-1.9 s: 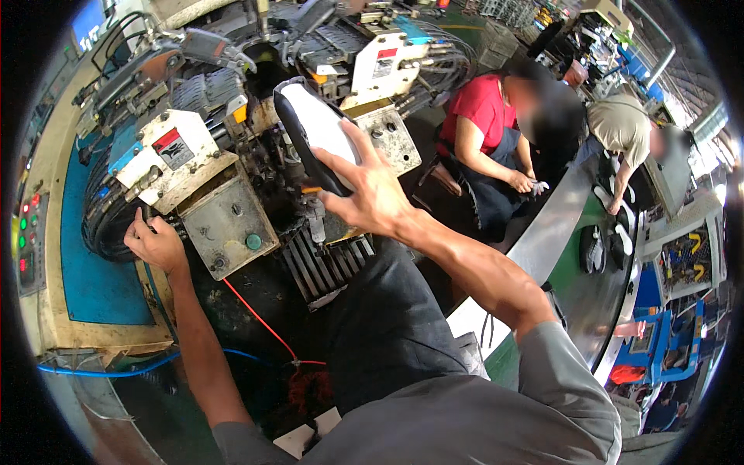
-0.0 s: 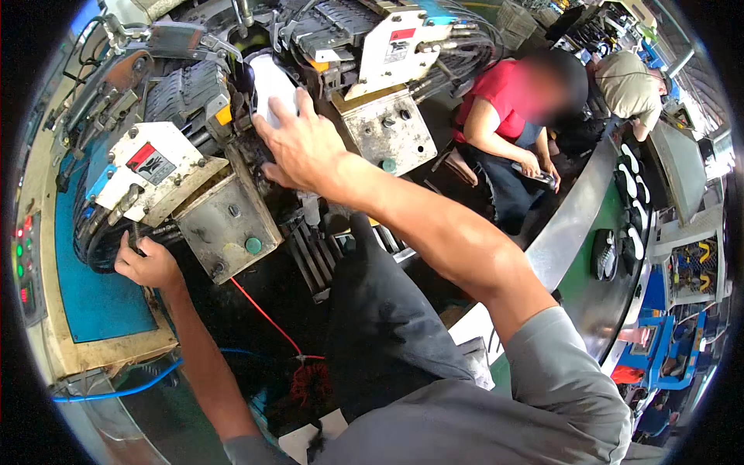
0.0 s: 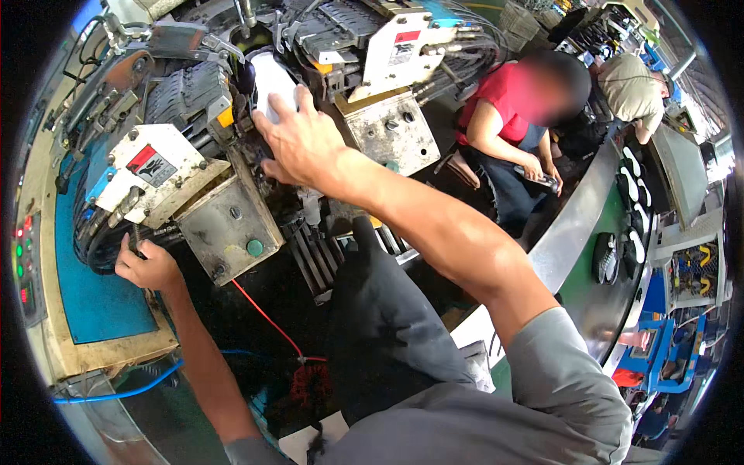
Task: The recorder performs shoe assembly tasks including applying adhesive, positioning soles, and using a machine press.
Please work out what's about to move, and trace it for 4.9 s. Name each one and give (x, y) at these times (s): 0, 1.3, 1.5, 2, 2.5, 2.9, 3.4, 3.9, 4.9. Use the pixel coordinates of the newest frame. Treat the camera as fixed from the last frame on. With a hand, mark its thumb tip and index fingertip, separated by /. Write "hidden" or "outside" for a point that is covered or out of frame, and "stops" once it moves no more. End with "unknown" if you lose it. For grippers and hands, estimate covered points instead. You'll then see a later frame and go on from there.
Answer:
black shoe with white insole: (273, 93) (283, 73) stops
left hand: (138, 242)/(126, 232) (132, 246)/(124, 240) (132, 249)/(123, 243) (132, 251)/(123, 246) (132, 251)/(125, 246) (132, 250)/(124, 245) (133, 251)/(124, 247) (131, 252)/(122, 249) (202, 212)/(199, 196)
right hand: (268, 167)/(263, 115) (369, 290)/(366, 263) (369, 287)/(367, 262) (365, 285)/(365, 263) (368, 283)/(369, 262) (369, 283)/(370, 262) (371, 282)/(372, 261) (370, 280)/(372, 260) (383, 280)/(385, 257)

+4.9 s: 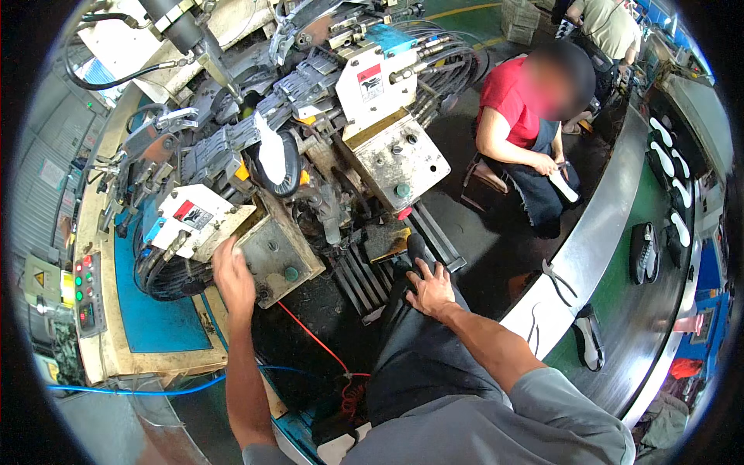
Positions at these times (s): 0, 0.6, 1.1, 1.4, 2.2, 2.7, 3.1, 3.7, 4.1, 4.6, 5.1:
black shoe with white insole: (273, 155) (292, 185) (360, 335) (314, 391) hidden hidden hidden (227, 417) stops
black shoe with white insole: (589, 338) (589, 338) (589, 338) (589, 338) (589, 338) (573, 352) (518, 345) (444, 359) (450, 360) (454, 361) (451, 349)
left hand: (235, 250)/(232, 237) (276, 193)/(277, 173) (353, 344)/(317, 300) (309, 394)/(301, 376) (332, 342)/(331, 330) (409, 316)/(410, 301) (514, 300)/(527, 282) (421, 309)/(429, 298) (430, 310)/(438, 301) (440, 310)/(447, 303) (413, 289)/(422, 285)
right hand: (408, 296)/(409, 274) (412, 291)/(413, 272) (338, 305)/(358, 234) (386, 343)/(381, 329) (552, 336)/(566, 323) (565, 359)/(586, 347) (504, 357)/(519, 332) (424, 336)/(432, 299) (433, 334)/(440, 302) (447, 322)/(450, 317) (461, 389)/(482, 344)

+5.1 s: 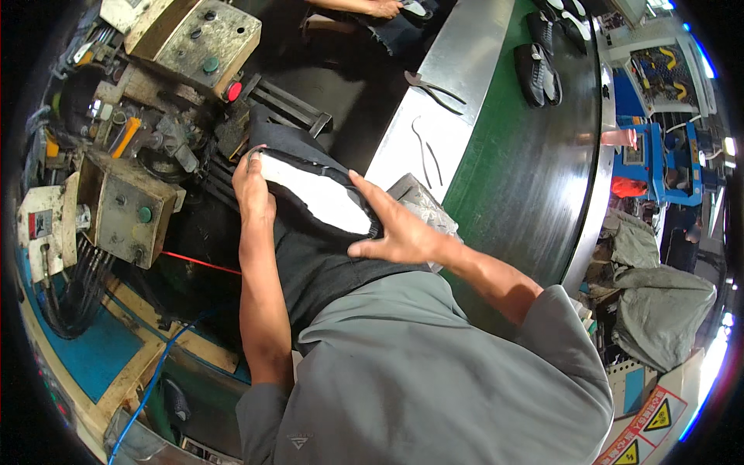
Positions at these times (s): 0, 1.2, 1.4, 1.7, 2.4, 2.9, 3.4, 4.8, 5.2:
black shoe with white insole: (316, 194) (162, 132) (84, 114) (87, 110) (98, 103) (96, 106) (106, 100) (92, 105) (73, 97)
left hand: (257, 152)/(267, 143) (117, 245)/(110, 236) (73, 281)/(65, 278) (74, 277)/(65, 273) (74, 278)/(66, 274) (75, 275)/(66, 271) (177, 183)/(160, 178) (79, 274)/(65, 276) (78, 279)/(64, 280)
right hand: (353, 240)/(352, 173) (252, 196)/(209, 153) (142, 150)/(107, 121) (125, 142)/(97, 120) (132, 142)/(108, 116) (127, 148)/(101, 124) (132, 144)/(107, 118) (105, 145)/(90, 126) (76, 129)/(66, 111)

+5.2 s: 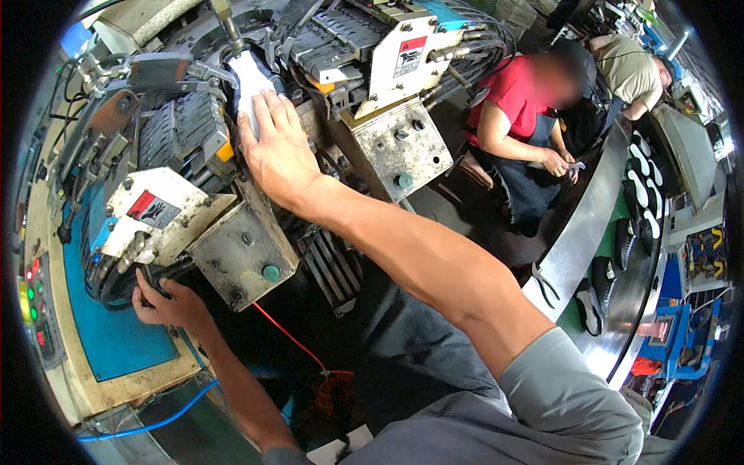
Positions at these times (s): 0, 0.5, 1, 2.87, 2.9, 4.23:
right hand: (254, 146)/(249, 111) (252, 144)/(242, 105) (403, 307)/(401, 281) (402, 297)/(399, 273) (402, 297)/(400, 273) (407, 297)/(407, 272)

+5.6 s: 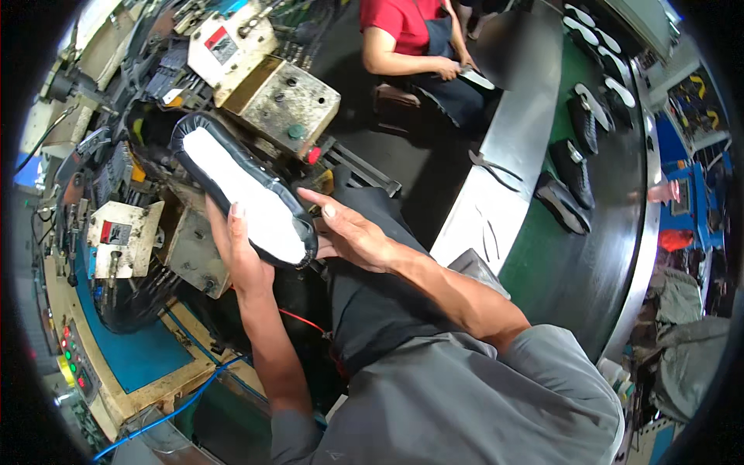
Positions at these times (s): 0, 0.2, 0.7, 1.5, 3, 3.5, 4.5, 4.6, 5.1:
black shoe with white insole: (244, 189) (301, 194) (358, 210) (482, 270) (529, 247) (516, 232) (518, 257) (513, 254) (490, 238)
translucent glue bottle: hidden (612, 371) (612, 371) (612, 371) (603, 292) (599, 264) (601, 326) (609, 342) (610, 377)
left hand: (229, 200)/(217, 174) (303, 213)/(273, 185) (362, 222)/(328, 196) (491, 273)/(485, 246) (538, 243)/(525, 223) (523, 227)/(499, 209) (527, 242)/(527, 245) (523, 240)/(521, 243) (502, 227)/(499, 225)
right hand: (325, 208)/(303, 196) (345, 247)/(346, 206) (406, 248)/(404, 242) (518, 369)/(517, 367) (576, 304)/(586, 275) (584, 274)/(573, 251) (581, 323)/(600, 319) (595, 336)/(607, 339) (602, 366)/(603, 371)

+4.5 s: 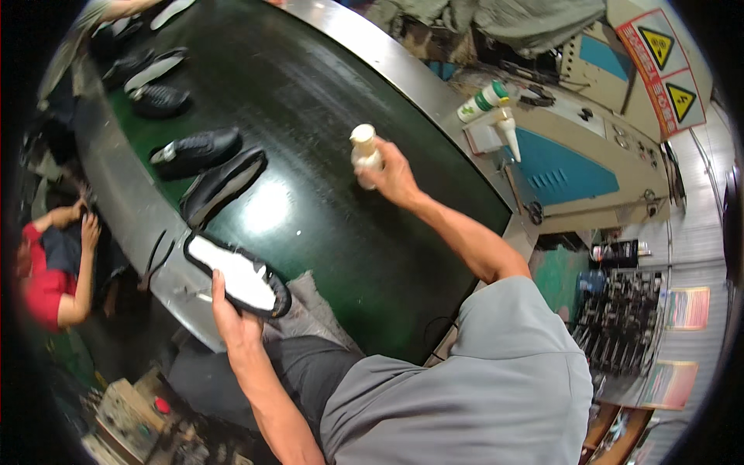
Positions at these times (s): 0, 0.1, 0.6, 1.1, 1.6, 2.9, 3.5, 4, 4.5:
black shoe with white insole: (237, 274) (237, 273) (216, 300) (199, 322) (197, 410) (222, 437) outside outside hidden
translucent glue bottle: (366, 157) (411, 128) (473, 111) (456, 123) stops
left hand: (216, 271)/(226, 258) (214, 272)/(224, 262) (196, 304)/(200, 293) (183, 333)/(177, 320) (192, 423)/(190, 421) (219, 453)/(224, 447) outside outside (340, 464)/outside
right hand: (362, 170)/(370, 137) (397, 138)/(413, 116) (454, 116)/(462, 113) (268, 319)/(223, 311) (258, 388)/(220, 384) (261, 409)/(226, 420) (221, 383)/(210, 398) (201, 287)/(194, 285) (358, 238)/(365, 223)

